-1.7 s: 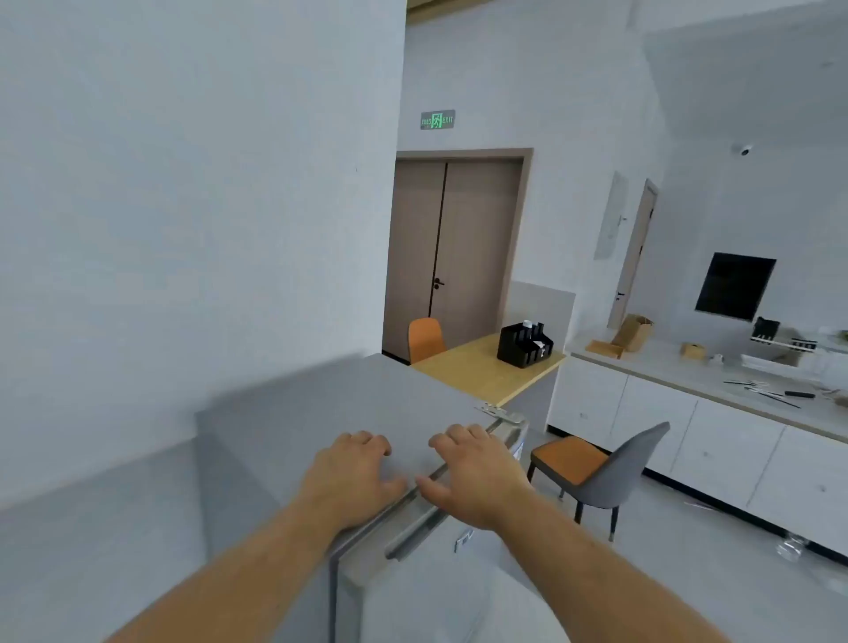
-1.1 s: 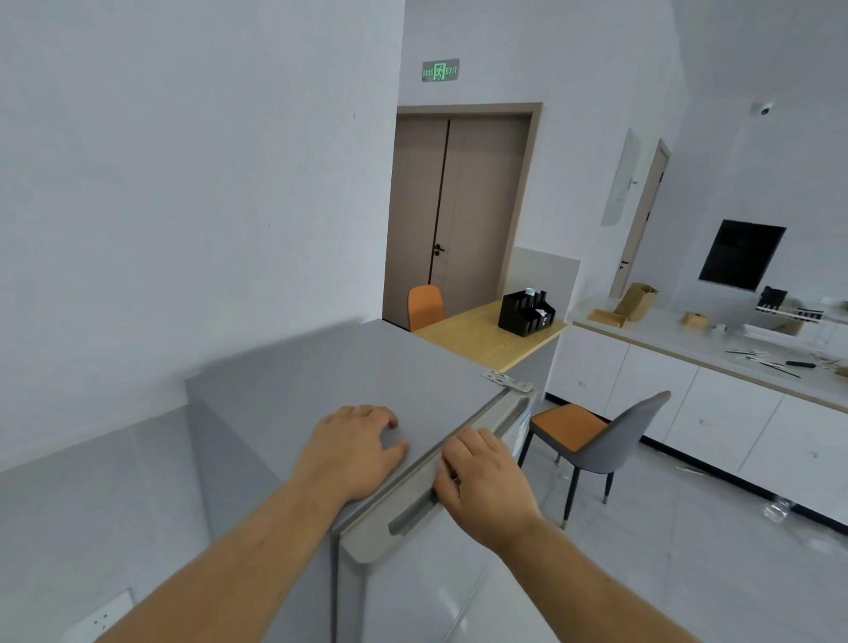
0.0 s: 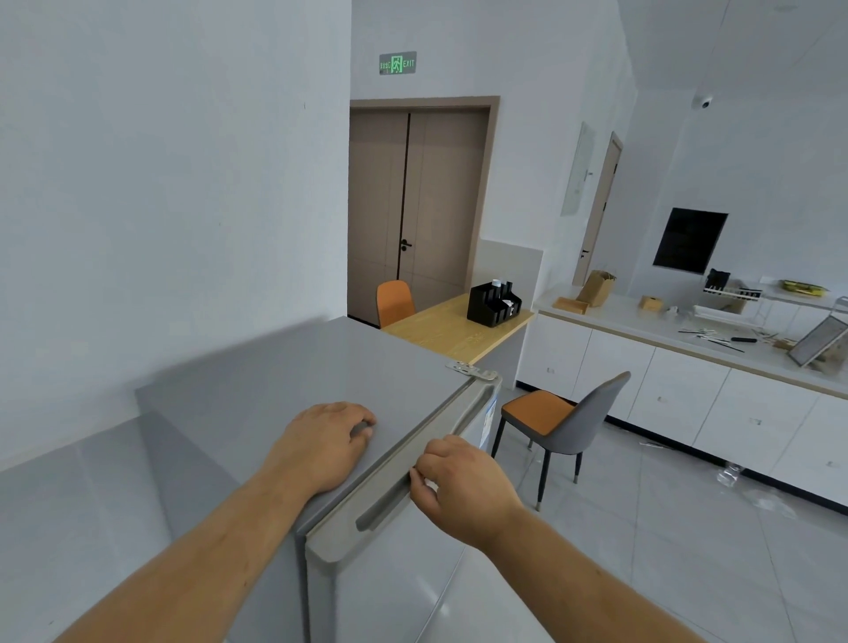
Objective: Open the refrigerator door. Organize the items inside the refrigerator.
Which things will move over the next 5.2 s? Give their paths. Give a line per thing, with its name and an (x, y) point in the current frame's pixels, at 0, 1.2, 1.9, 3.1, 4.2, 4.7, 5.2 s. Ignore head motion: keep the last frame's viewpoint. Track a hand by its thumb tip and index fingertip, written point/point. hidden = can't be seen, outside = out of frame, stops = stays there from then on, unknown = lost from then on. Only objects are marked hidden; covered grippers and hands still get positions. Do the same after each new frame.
gray refrigerator door: (400, 544) (513, 571) (580, 553) (593, 535) (546, 475) stops
white food bag with yellow label: hidden (396, 535) (396, 535) (396, 535) (397, 518) (402, 508) (406, 484)
left hand: (368, 423)/(373, 416) (410, 433)/(397, 414) (408, 432)/(396, 416) (418, 456)/(412, 445) (388, 554)/(350, 530) (405, 554)/(381, 526) (425, 527)/(405, 519)
right hand: (414, 465)/(424, 487) (507, 480)/(516, 453) (589, 478)/(572, 433) (596, 460)/(598, 423) (397, 509)/(407, 525) (395, 518)/(400, 516) (417, 484)/(414, 481)

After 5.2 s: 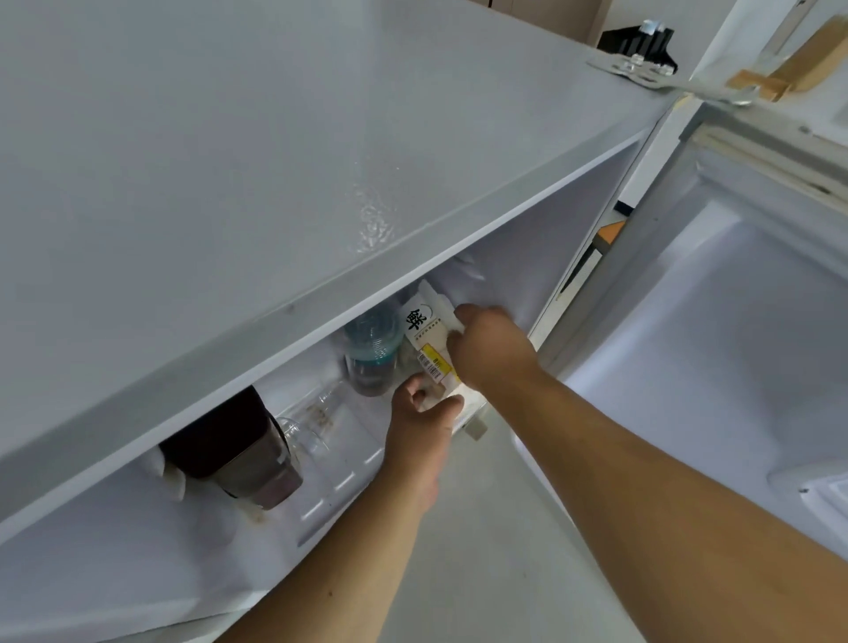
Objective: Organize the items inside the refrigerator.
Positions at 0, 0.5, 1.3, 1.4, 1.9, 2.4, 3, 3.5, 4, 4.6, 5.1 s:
white food bag with yellow label: (433, 339) (422, 320) (432, 333) stops
clear plastic cup: (372, 326) (372, 326) (371, 328) (373, 332) (394, 414) (390, 421) (372, 426) hidden hidden hidden (378, 436)
clear plastic cup: (313, 422) (313, 422) (313, 422) (313, 422) (313, 422) (313, 422) (313, 422) (391, 400) (387, 400) (384, 406) (381, 413)
dark brown lidded container: (236, 448) (236, 448) (236, 448) (236, 448) (236, 448) (236, 448) (236, 448) (236, 448) (236, 448) (236, 448) (201, 444)
left hand: (461, 400)/(432, 376) (457, 370)/(418, 348) (345, 334)/(332, 327) (351, 342)/(337, 336) (374, 429)/(363, 425) (387, 431)/(357, 421) (375, 448)/(338, 418) (383, 450)/(363, 423) (373, 420)/(383, 416) (341, 460)/(357, 475) unknown
right hand: (459, 330)/(456, 323) (440, 301)/(434, 295) (417, 312)/(394, 302) (426, 322)/(399, 310) (435, 405)/(425, 399) (423, 412)/(418, 397) (398, 422)/(387, 402) (376, 404)/(402, 367) (377, 417)/(396, 360) (322, 399)/(336, 352) (148, 450)/(197, 350)

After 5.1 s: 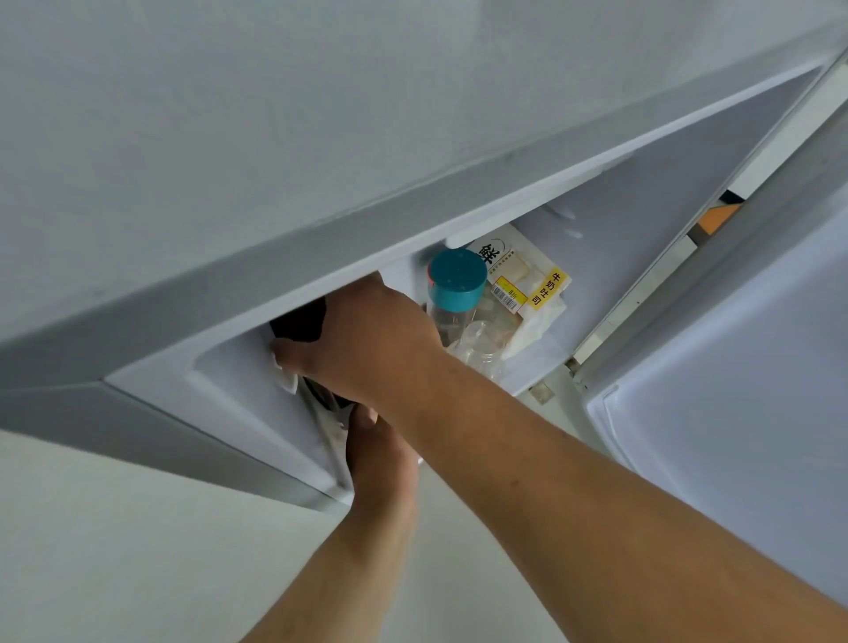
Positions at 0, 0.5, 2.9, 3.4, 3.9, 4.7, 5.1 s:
clear plastic cup: (477, 345) (477, 345) (477, 345) (477, 345) (477, 345) (534, 370) (565, 410)
dark brown lidded container: (318, 347) (366, 308) (419, 335) stops
dark brown lidded container: hidden (321, 364) (328, 371) (354, 360) (361, 360) stops
right hand: (275, 346)/(315, 267) (335, 335)/(358, 274) (327, 385)/(337, 327) (344, 381)/(356, 344) (390, 372)/(389, 343) (521, 383)/(533, 328) (548, 425)/(563, 372)

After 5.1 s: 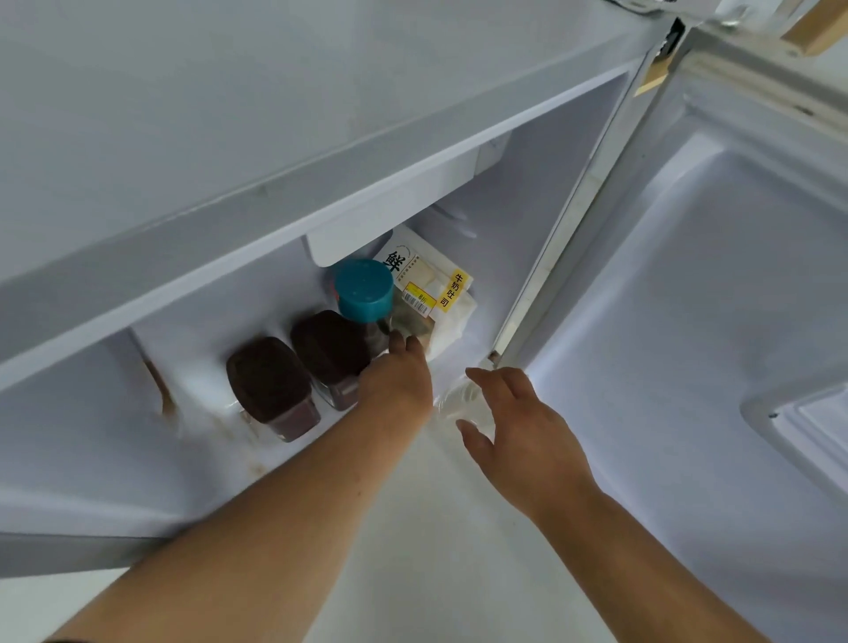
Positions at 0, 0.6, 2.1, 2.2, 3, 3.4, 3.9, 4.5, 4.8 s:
clear plastic cup: (469, 410) (479, 428) outside outside outside outside outside stops
left hand: (415, 384)/(407, 333) (423, 420)/(417, 374) outside/(386, 631) outside/(357, 626) outside/(167, 594) outside/(150, 590) outside/(158, 582) outside/(167, 571) outside/(162, 560)
right hand: (463, 424)/(472, 371) (474, 440)/(486, 390) outside outside outside/(236, 598) outside/(195, 612) outside/(179, 614) outside/(180, 615) outside/(189, 603)

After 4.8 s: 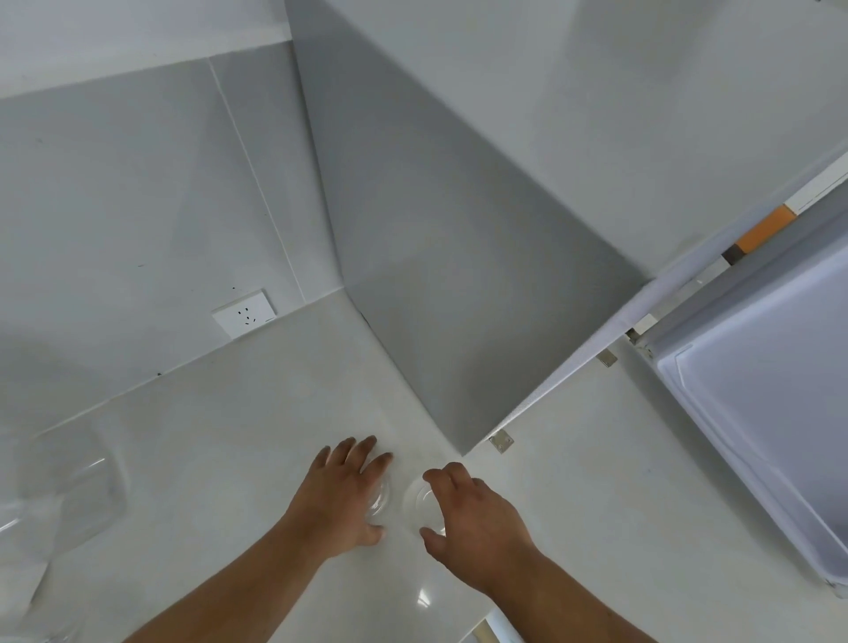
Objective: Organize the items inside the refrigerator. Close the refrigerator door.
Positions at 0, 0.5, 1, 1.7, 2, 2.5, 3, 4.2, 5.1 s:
gray refrigerator door: (775, 391) (775, 391) (775, 391) (775, 391) (775, 391) (775, 391) (800, 361) (770, 388) (680, 383)
clear plastic cup: (424, 504) (442, 510) hidden hidden hidden hidden hidden hidden hidden
left hand: (387, 525)/(387, 444) (446, 513)/(427, 447) (558, 532)/(526, 473) outside/(830, 352) outside outside outside outside outside
right hand: (423, 525)/(428, 471) (472, 530)/(486, 456) (637, 531)/(645, 443) outside outside unknown

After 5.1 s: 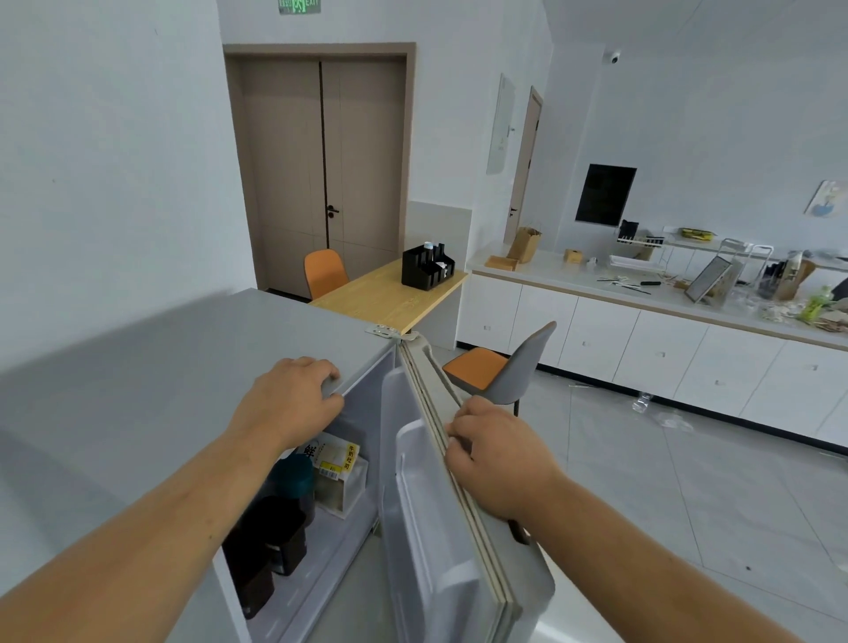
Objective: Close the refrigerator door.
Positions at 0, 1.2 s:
gray refrigerator door: (450, 517) (322, 515)
right hand: (451, 433)/(448, 445) (317, 448)/(330, 406)

